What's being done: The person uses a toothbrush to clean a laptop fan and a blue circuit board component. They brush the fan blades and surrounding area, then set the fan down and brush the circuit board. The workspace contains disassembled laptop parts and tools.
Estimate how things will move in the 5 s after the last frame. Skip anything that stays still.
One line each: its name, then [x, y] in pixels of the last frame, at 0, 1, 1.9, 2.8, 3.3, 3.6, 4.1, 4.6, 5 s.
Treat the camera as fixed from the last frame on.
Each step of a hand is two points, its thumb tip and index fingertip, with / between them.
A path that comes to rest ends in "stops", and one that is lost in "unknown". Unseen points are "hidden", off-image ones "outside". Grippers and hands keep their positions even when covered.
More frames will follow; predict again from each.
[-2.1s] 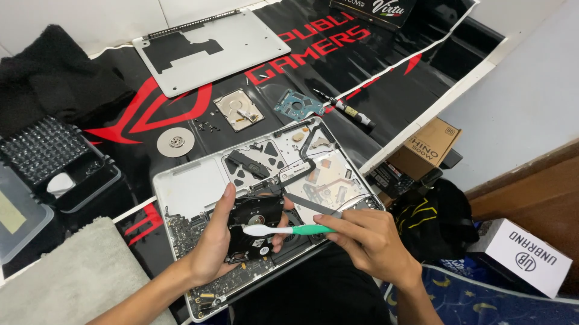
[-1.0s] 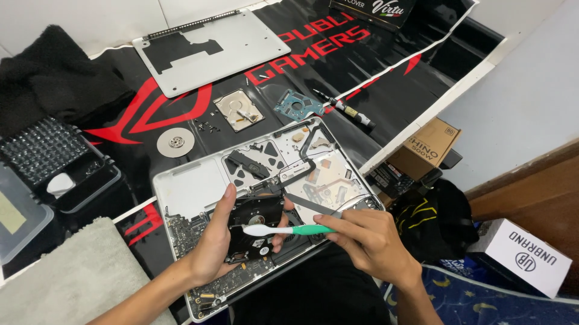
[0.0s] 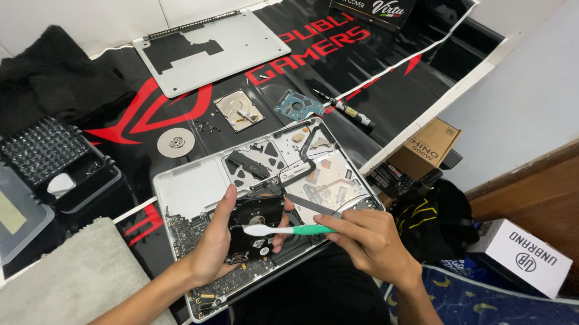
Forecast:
green and white toothbrush: [303, 230] [303, 230] [319, 221] [315, 222] [314, 221] [305, 237] [309, 235] stops
right hand: [327, 232]/[317, 215] [328, 231]/[317, 215] [344, 227]/[331, 211] [340, 232]/[329, 215] [341, 229]/[330, 211] [334, 240]/[320, 226] [338, 236]/[324, 222] [342, 234]/[330, 220] [339, 236]/[327, 226]

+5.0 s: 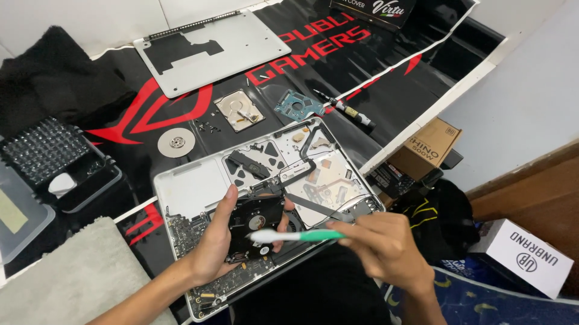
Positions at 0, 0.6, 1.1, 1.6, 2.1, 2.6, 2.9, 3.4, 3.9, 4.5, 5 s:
green and white toothbrush: [311, 236] [320, 223] [317, 221] [308, 226] [301, 236] [302, 235] [302, 226] [304, 234] [301, 240] [316, 230] [312, 231]
right hand: [339, 235]/[327, 225] [349, 228]/[338, 214] [344, 227]/[334, 212] [334, 233]/[324, 217] [328, 237]/[316, 223] [329, 238]/[317, 224] [329, 234]/[317, 216] [330, 238]/[319, 223] [329, 240]/[317, 226] [345, 230]/[331, 217] [341, 232]/[328, 217]

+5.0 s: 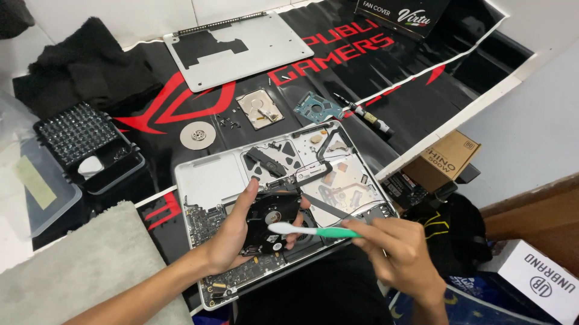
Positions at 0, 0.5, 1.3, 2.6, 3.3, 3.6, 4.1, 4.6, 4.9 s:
green and white toothbrush: [327, 232] [318, 239] [322, 233] [319, 234] [318, 234] [319, 234] [323, 237] [316, 162] [326, 146]
black fan-like drive housing: [271, 223] [272, 222] [272, 222] [271, 222] [270, 223] [270, 224] [273, 225] [283, 218] [284, 209]
left hand: [256, 178]/[309, 207] [256, 179]/[309, 209] [256, 178]/[310, 210] [255, 179]/[309, 211] [255, 178]/[310, 210] [256, 179]/[308, 212] [255, 184]/[313, 208] [311, 256]/[300, 186] [309, 244]/[288, 173]
right hand: [356, 236]/[344, 220] [346, 241]/[334, 229] [349, 236]/[340, 221] [345, 236]/[334, 222] [344, 236]/[334, 222] [344, 238]/[334, 222] [347, 238]/[336, 226] [296, 216]/[312, 210] [293, 205]/[313, 201]

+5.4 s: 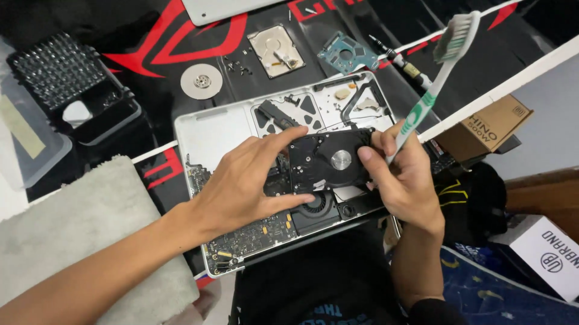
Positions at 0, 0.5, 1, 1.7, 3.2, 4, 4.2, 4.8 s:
green and white toothbrush: [425, 104] [409, 117] [417, 120] [559, 63] outside [357, 136] [368, 162] [346, 168]
black fan-like drive housing: [331, 161] [329, 161] [331, 165] [488, 55] [445, 46] stops
blue circuit board: [347, 54] [347, 54] [347, 54] [347, 54] [334, 39] [294, 193] [282, 185] [289, 195]
left hand: [313, 202]/[303, 130] [306, 193]/[302, 139] [309, 196]/[302, 145] [306, 185]/[301, 165] [307, 189]/[303, 175] [300, 169]/[327, 133] [292, 152]/[325, 172] [259, 147]/[332, 167]
right hand: [365, 150]/[388, 157] [362, 151]/[377, 159] [363, 153]/[379, 160] [524, 59]/[538, 63] [337, 27]/[352, 7] [313, 189]/[344, 179] [392, 179]/[365, 175] [354, 173]/[355, 158]

